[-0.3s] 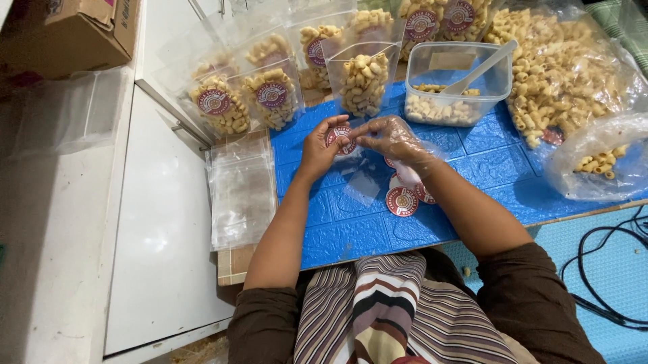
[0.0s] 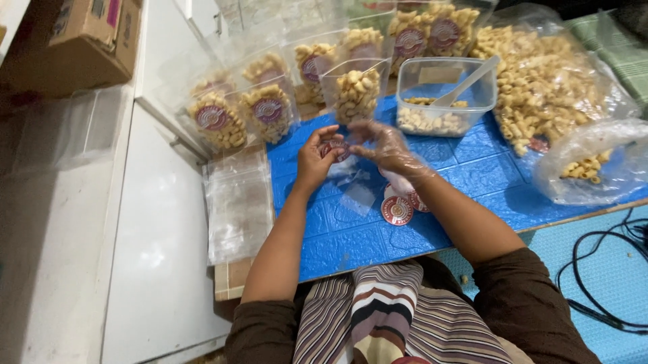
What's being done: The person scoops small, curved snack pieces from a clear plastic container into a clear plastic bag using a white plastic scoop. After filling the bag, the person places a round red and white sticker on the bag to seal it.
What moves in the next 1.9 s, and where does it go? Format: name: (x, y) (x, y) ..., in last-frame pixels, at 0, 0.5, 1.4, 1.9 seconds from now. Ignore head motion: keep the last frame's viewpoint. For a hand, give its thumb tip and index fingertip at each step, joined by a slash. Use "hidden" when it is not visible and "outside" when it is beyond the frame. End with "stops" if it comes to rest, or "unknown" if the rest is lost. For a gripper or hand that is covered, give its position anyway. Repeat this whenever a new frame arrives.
round red and white label in a clear sleeve: (335, 148) (370, 115) (369, 55) (374, 83)
left hand: (345, 151)/(337, 126) (331, 131)/(321, 118) (356, 111)/(348, 95) (358, 113)/(350, 98)
right hand: (349, 152)/(352, 128) (386, 108)/(378, 108) (373, 36)/(356, 31) (381, 55)/(364, 54)

